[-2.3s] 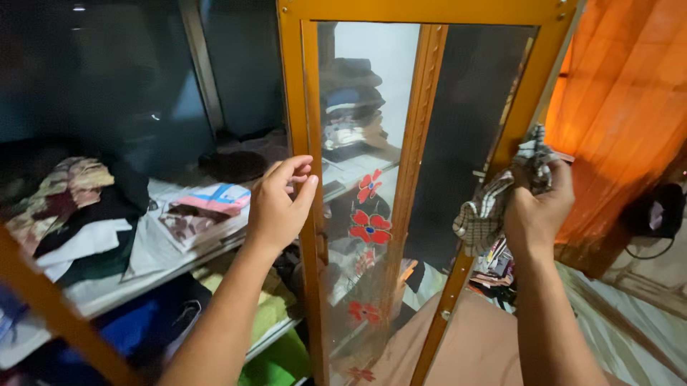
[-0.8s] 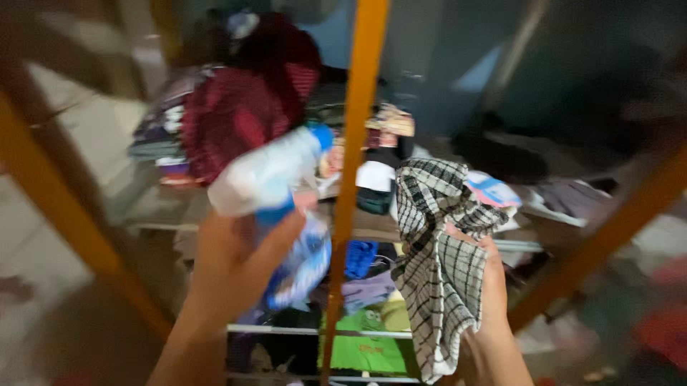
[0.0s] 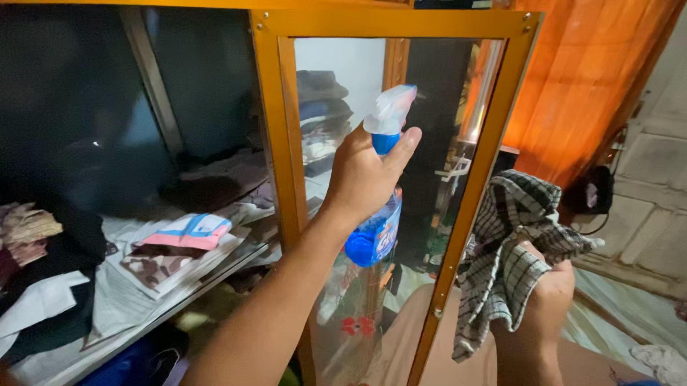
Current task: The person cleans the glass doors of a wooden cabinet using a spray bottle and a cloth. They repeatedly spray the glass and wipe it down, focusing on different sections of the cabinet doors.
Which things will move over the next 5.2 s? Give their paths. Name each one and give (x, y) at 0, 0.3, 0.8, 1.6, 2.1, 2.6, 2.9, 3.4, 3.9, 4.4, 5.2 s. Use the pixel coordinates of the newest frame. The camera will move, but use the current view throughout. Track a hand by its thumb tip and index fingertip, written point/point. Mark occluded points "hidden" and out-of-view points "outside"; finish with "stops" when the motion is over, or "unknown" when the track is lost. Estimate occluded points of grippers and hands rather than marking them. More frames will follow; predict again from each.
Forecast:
blue glass cleaner spray bottle: (380, 188) (381, 205) (312, 231) (196, 214) (204, 217) (237, 218) stops
black and white checkered cloth: (513, 247) (504, 234) (453, 228) (448, 215) (367, 201) (388, 152) (469, 114) (432, 46) (501, 75) (398, 83) (421, 209)
glass cabinet door with red flowers: (381, 214) (381, 214) (381, 214) (381, 214) (381, 214) (381, 214) (404, 214) (410, 212) (400, 210) (403, 217) (394, 219)
left hand: (418, 130)/(404, 119) (415, 159)/(404, 155) (331, 185)/(329, 179) (206, 161)/(200, 159) (215, 185)/(147, 139) (304, 188)/(281, 153) (313, 131)/(284, 95) (313, 137)/(298, 102) (303, 137)/(287, 105) (302, 139)/(287, 106) (313, 192)/(289, 157)
right hand: (524, 237)/(519, 227) (513, 222)/(515, 207) (464, 219)/(469, 207) (446, 208)/(455, 196) (365, 217)/(367, 200) (379, 178)/(381, 159) (452, 134)/(465, 112) (409, 77)/(414, 42) (475, 115)/(498, 73) (384, 135)/(392, 101) (403, 235)/(420, 208)

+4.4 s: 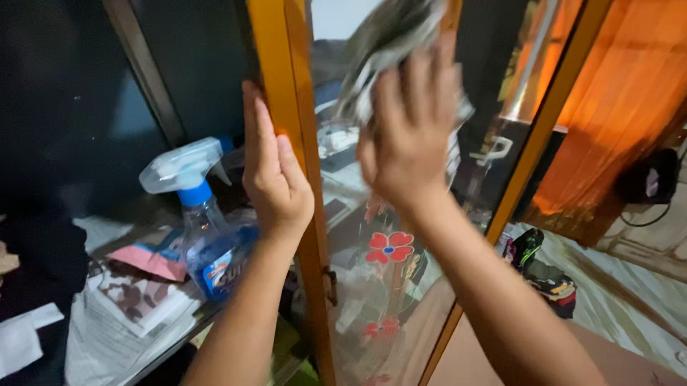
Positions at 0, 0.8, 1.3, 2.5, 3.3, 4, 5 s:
black and white checkered cloth: (397, 59) (430, 208) (471, 186) (414, 34) (425, 30) (338, 112) (397, 91)
left hand: (277, 136)/(255, 95) (295, 197)/(262, 158) (311, 236)/(294, 208) (308, 241)/(294, 214) (302, 243)/(289, 217) (297, 247)/(287, 214) unknown
right hand: (382, 125)/(390, 84) (409, 236)/(428, 207) (448, 221)/(469, 192) (418, 62)/(419, 26) (423, 70)/(424, 39) (346, 158)/(342, 133) (383, 151)/(389, 101)

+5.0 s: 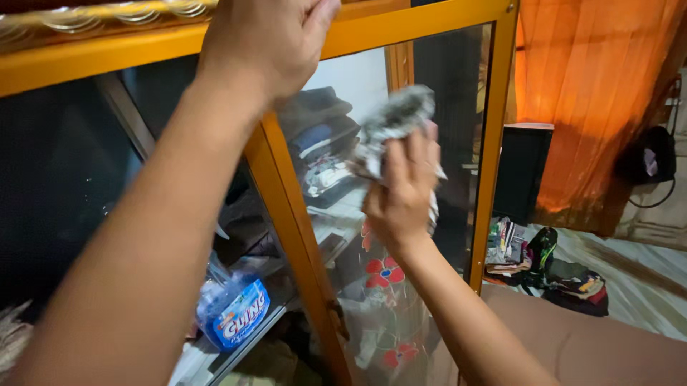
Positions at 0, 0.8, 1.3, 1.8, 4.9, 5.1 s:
black and white checkered cloth: (395, 131) (392, 63) (472, 71) (457, 87) (391, 271) (381, 247)
glass cabinet door with red flowers: hidden (387, 239) (378, 241) (368, 243) hidden (380, 235)
right hand: (387, 179)/(389, 139) (377, 111)/(373, 71) (444, 91)/(449, 69) (456, 107)/(470, 71) (361, 298)/(381, 269) (358, 285)/(376, 258)

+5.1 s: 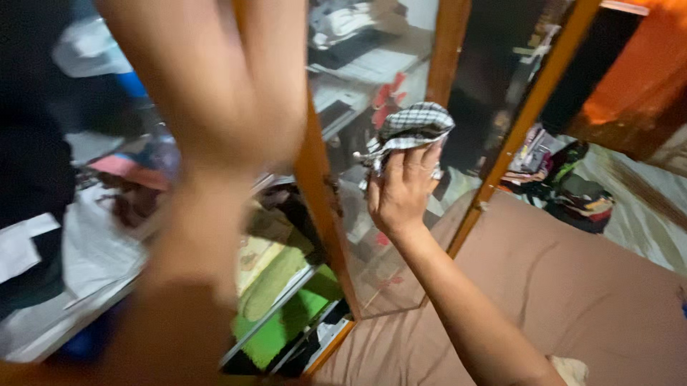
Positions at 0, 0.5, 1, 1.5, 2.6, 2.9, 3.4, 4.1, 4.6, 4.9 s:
black and white checkered cloth: (408, 134) (407, 174) (450, 214) (464, 199) (404, 228) (407, 211) (508, 135) (447, 219) (377, 253) (413, 252)
glass cabinet door with red flowers: (408, 118) (446, 126) (430, 135) (431, 133) (428, 139) (427, 136) (425, 136) (423, 145) (431, 145) (430, 146)
left hand: outside (357, 203)/(353, 203) (359, 218)/(355, 197) (359, 216)/(357, 195) stops
right hand: (377, 178)/(401, 147) (393, 202)/(403, 177) (449, 200)/(478, 198) (447, 194)/(481, 185) (375, 239)/(401, 219) (380, 231)/(392, 210) (460, 175)/(493, 150) (432, 219)/(448, 210) (382, 248)/(400, 246) (422, 240)/(421, 238)

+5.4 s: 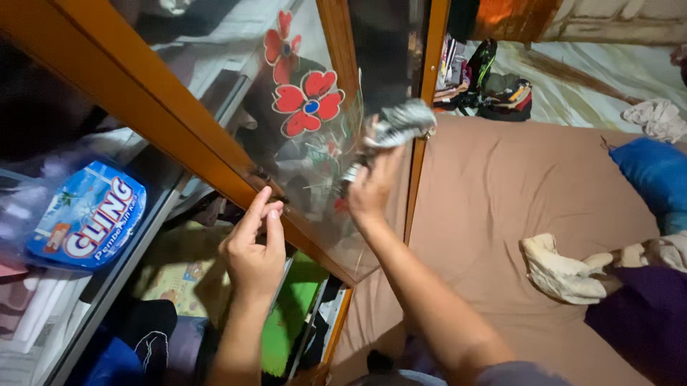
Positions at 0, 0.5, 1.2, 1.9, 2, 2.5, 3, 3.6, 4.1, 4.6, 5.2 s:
blue glass cleaner spray bottle: (62, 214) (62, 214) (62, 214) (62, 214) (62, 214) (62, 214) (62, 214) (62, 214) (62, 214) outside (284, 76)
black and white checkered cloth: (395, 129) (395, 49) (310, 123) outside (360, 47) (382, 8) hidden hidden outside outside (488, 94)
glass cabinet door with red flowers: (322, 96) (318, 85) (313, 76) (307, 58) (309, 47) (310, 41) (327, 51) (335, 53) (293, 33) (304, 67) (297, 153)
left hand: (274, 210)/(266, 186) (271, 209)/(264, 187) (275, 213)/(265, 198) (275, 213)/(246, 180) (275, 210)/(247, 177) (276, 215)/(251, 182) (278, 220)/(258, 188) (284, 208)/(272, 191) outside outside outside
right hand: (368, 165)/(376, 150) (362, 119)/(387, 84) (316, 151)/(307, 122) (369, 51)/(396, 6) (319, 104)/(331, 51) (328, 82)/(333, 16) outside unknown

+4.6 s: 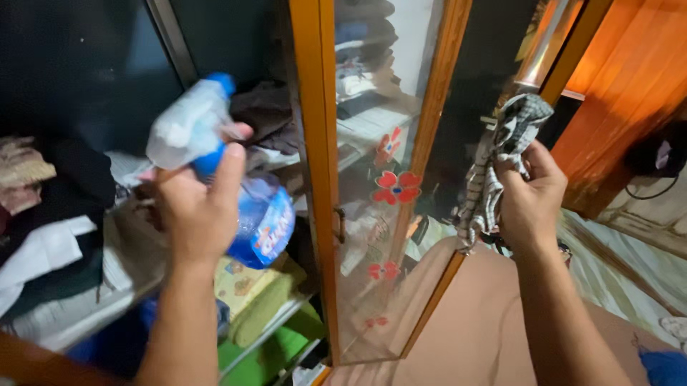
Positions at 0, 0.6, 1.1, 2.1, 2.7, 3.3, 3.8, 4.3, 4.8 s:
blue glass cleaner spray bottle: (231, 184) (404, 175) (384, 248) (383, 261) (382, 180) (258, 174) (166, 215) (57, 262) (78, 311)
black and white checkered cloth: (502, 161) (524, 228) (510, 298) (460, 289) (470, 246) (458, 190) (390, 221) (292, 264) (246, 297)
glass cabinet door with red flowers: (408, 172) (371, 217) stops
left hand: (233, 154)/(224, 130) (435, 122)/(422, 104) (399, 221)/(390, 219) (396, 242)/(389, 237) (412, 134)/(390, 129) (255, 106)/(248, 111) unknown
right hand: (501, 157)/(504, 135) (526, 215)/(527, 197) (513, 286)/(513, 268) (463, 291)/(464, 273) (469, 255)/(478, 236) (464, 206)/(460, 190) unknown

